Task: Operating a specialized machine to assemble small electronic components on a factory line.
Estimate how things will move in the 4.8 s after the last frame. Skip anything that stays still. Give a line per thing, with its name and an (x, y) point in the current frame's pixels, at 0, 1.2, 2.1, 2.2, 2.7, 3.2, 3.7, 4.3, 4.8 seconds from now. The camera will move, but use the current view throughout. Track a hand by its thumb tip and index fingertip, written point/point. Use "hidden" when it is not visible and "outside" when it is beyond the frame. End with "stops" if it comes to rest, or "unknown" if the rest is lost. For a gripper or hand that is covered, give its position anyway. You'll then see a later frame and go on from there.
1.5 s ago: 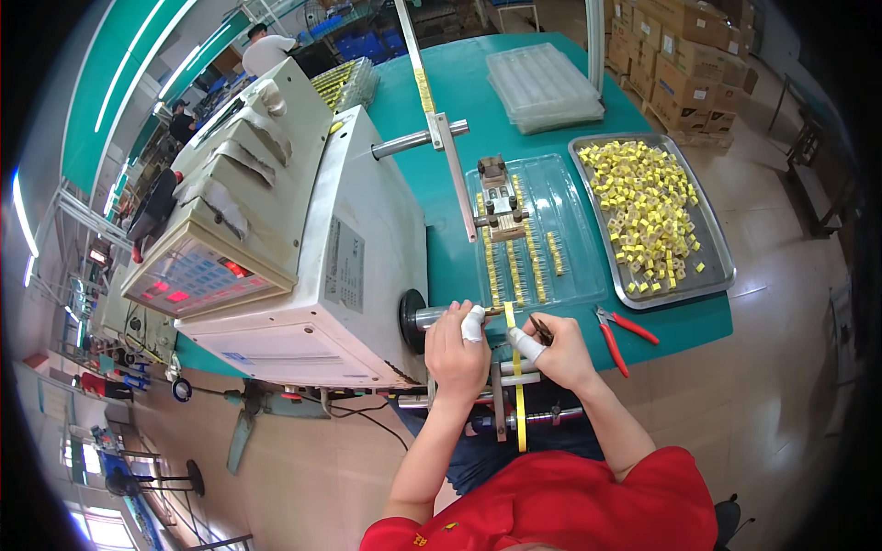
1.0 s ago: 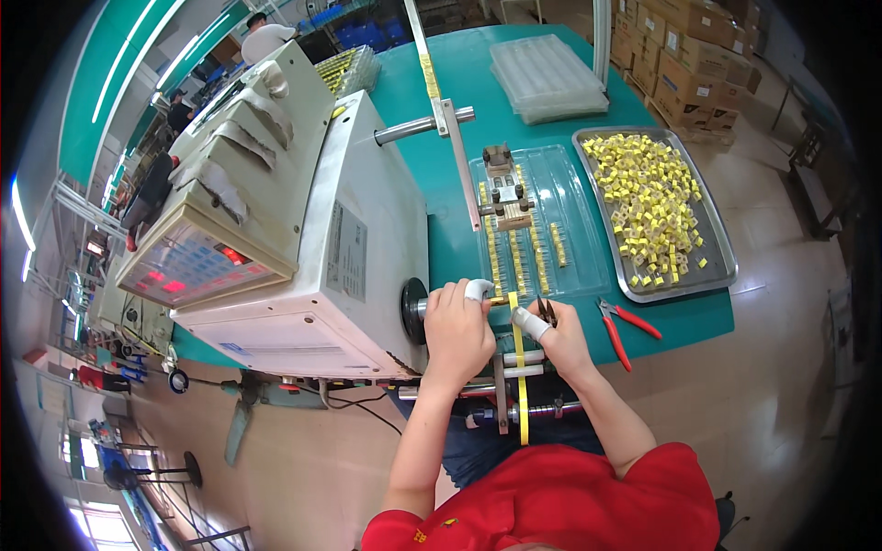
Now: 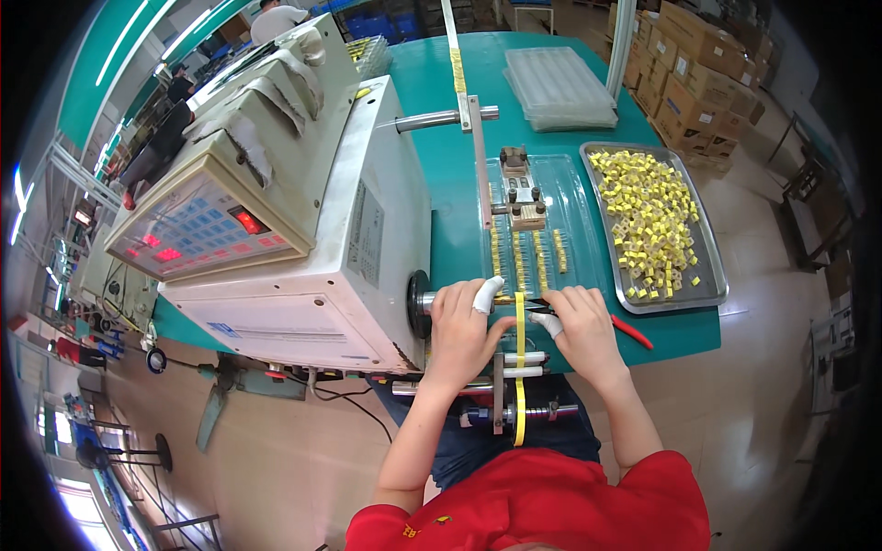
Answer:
small black snips: (542, 306) (552, 293) (563, 275) (566, 277) (558, 295) (551, 296) (552, 336) stops
small yellow bobbin: hidden hidden (563, 261) (564, 260) (527, 298) (519, 297) stops
left hand: (509, 320)/(496, 279) (510, 329)/(497, 280) (508, 326)/(493, 277) (507, 328)/(492, 277) (512, 334)/(495, 281) (514, 332)/(496, 280) (505, 320)/(494, 281) (487, 317)/(497, 296) (489, 321)/(513, 288)
right hand: (550, 319)/(546, 298) (517, 302)/(518, 297) (573, 280)/(567, 267) (569, 283)/(567, 270) (526, 309)/(524, 292) (518, 308)/(515, 292) (522, 339)/(523, 332) (519, 318)/(521, 321) (521, 322)/(524, 321)

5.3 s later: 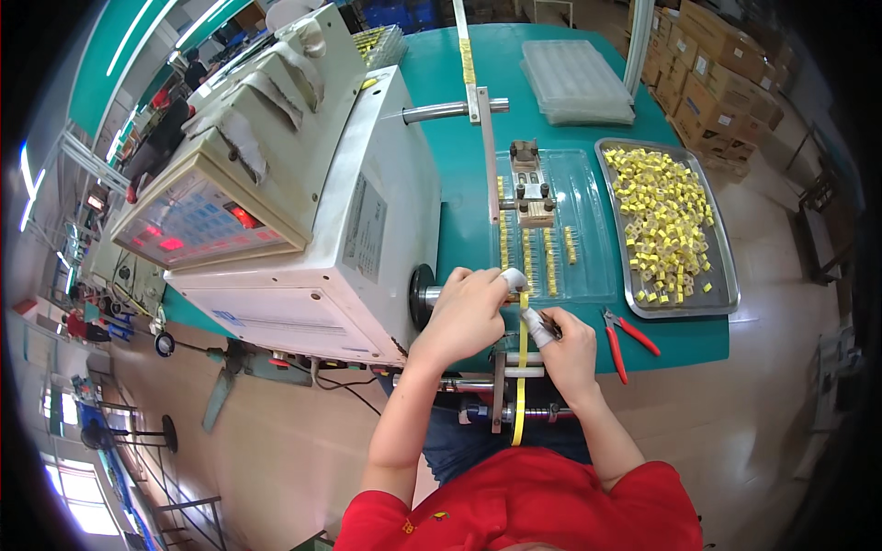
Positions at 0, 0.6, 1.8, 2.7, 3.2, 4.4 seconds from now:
small black snips: (550, 325) (546, 336) (542, 334) (550, 308) (540, 300) (568, 287)
left hand: (490, 314)/(513, 295) (496, 318)/(513, 288) (493, 315)/(488, 275) (503, 313)/(491, 277) (511, 317)/(492, 289) (512, 328)/(499, 276)
right hand: (532, 321)/(538, 315) (528, 331)/(532, 322) (526, 335)/(536, 329) (551, 321)/(556, 296) (553, 311)/(548, 289) (525, 299)/(525, 289)

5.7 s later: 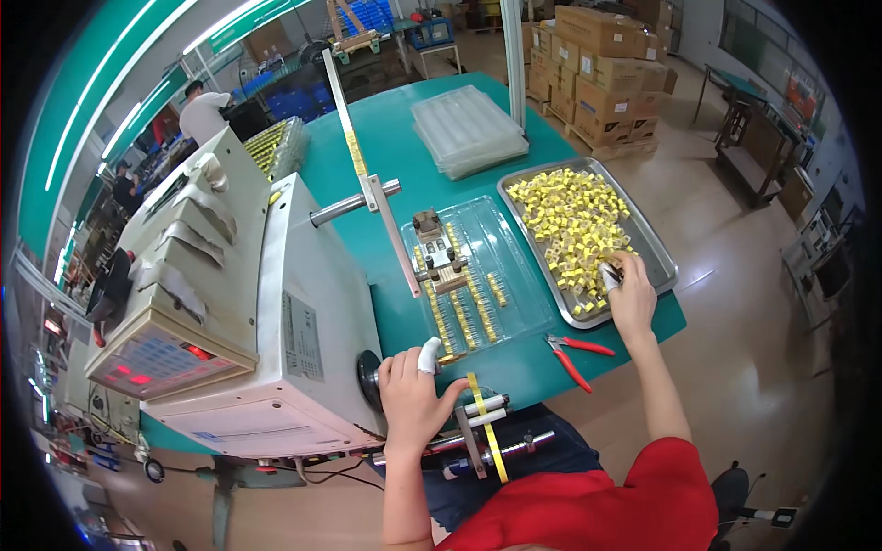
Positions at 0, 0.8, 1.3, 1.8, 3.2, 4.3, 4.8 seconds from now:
small black snips: (613, 274) (513, 326) (499, 332) (512, 354) (499, 373) (498, 382) (499, 383)
small yellow bobbin: hidden (487, 333) (466, 353) stops
left hand: (461, 380)/(435, 341) (462, 378)/(435, 337) (463, 382)/(436, 340) (457, 374)/(436, 338) (443, 380)/(457, 347) (438, 384)/(453, 350) (434, 386)/(456, 350)
right hand: (611, 273)/(616, 258) (497, 332)/(496, 318) (469, 357)/(471, 344) (484, 355)/(482, 351) (472, 372)/(474, 370) (476, 383)/(480, 375) (476, 384)/(481, 375)

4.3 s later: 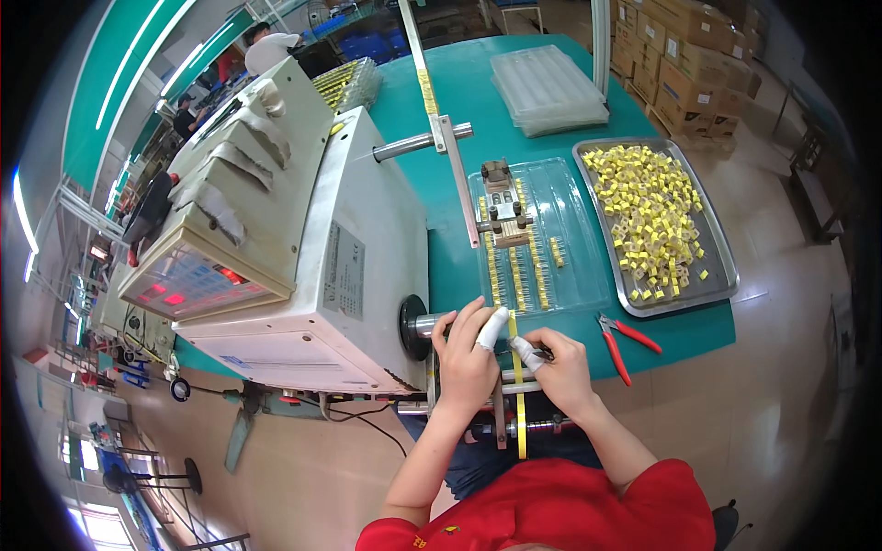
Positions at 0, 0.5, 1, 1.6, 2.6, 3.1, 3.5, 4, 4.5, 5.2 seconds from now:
small black snips: (542, 353) (542, 353) (539, 350) (545, 318) (532, 314) (551, 309) (653, 293) (687, 283) (573, 261) (559, 267)
left hand: (481, 342)/(503, 310) (477, 344)/(506, 311) (475, 336)/(478, 300) (497, 325)/(487, 293) (509, 335)/(491, 298) (506, 341)/(489, 297) (512, 344)/(493, 298) (512, 345)/(489, 298) (506, 341)/(490, 298) (504, 339)/(490, 297)
right hand: (520, 349)/(526, 342) (519, 350)/(526, 342) (528, 353)/(532, 344) (542, 331)/(549, 305) (546, 319)/(542, 304) (515, 317)/(515, 314) (628, 281)/(627, 287) (674, 270)/(676, 270) (574, 266)/(571, 254) (568, 273)/(562, 258)

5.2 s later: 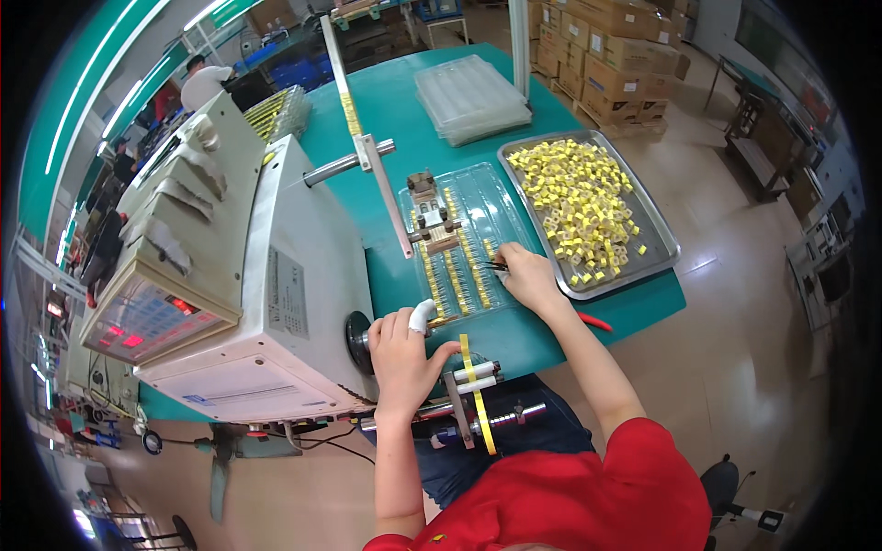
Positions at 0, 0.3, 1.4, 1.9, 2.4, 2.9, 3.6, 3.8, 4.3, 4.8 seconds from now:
small black snips: (498, 267) (500, 295) (496, 305) (497, 345) (495, 338) (494, 338) (494, 344) stops
small yellow bobbin: (492, 258) (472, 298) (453, 316) stops
left hand: (452, 343)/(431, 304) (451, 345)/(429, 305) (451, 343)/(431, 304) (444, 338)/(431, 308) (435, 338)/(436, 319) (432, 343)/(448, 311) (440, 338)/(440, 314) (440, 343)/(448, 311) (432, 344)/(449, 314) (435, 339)/(422, 307)
right hand: (507, 271)/(499, 258) (478, 303)/(477, 288) (466, 314)/(460, 301) (468, 344)/(472, 345) (466, 336)/(466, 337) (466, 338)/(468, 335) (470, 343)/(474, 334) (470, 345)/(472, 335) (465, 346)/(471, 336) (462, 354)/(481, 346)

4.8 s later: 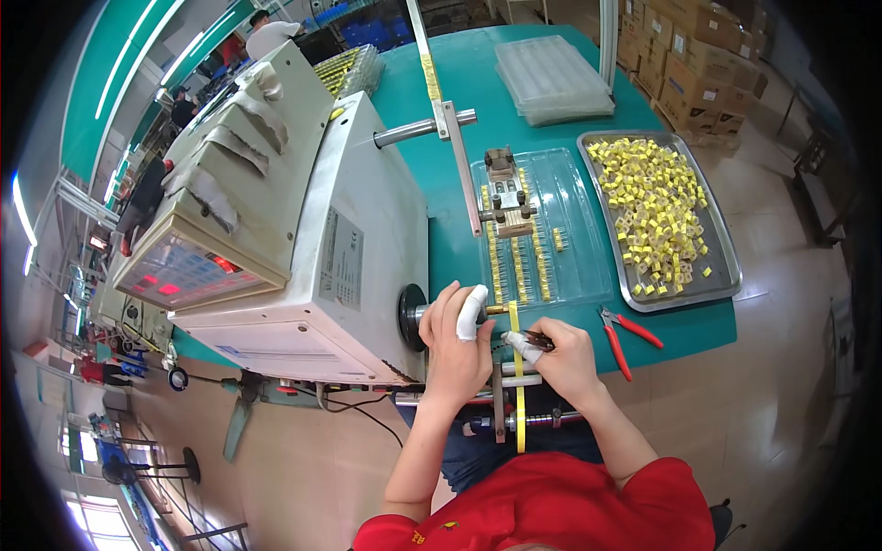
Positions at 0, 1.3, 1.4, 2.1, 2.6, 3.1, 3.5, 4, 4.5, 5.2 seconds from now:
small black snips: (539, 340) (533, 310) (533, 311) (535, 311) (579, 280) (572, 273) (583, 272) (571, 279) (560, 284) (548, 291)
left hand: (488, 324)/(481, 289) (508, 330)/(492, 288) (508, 330)/(491, 289) unknown
right hand: (512, 343)/(533, 339) (546, 322)/(542, 302) (546, 320)/(542, 302) (552, 319)/(542, 303) (548, 282)/(549, 284) (542, 279)/(541, 276) (555, 269)/(554, 264) (534, 282)/(548, 274) (533, 282)/(533, 287) (519, 290)/(528, 300)

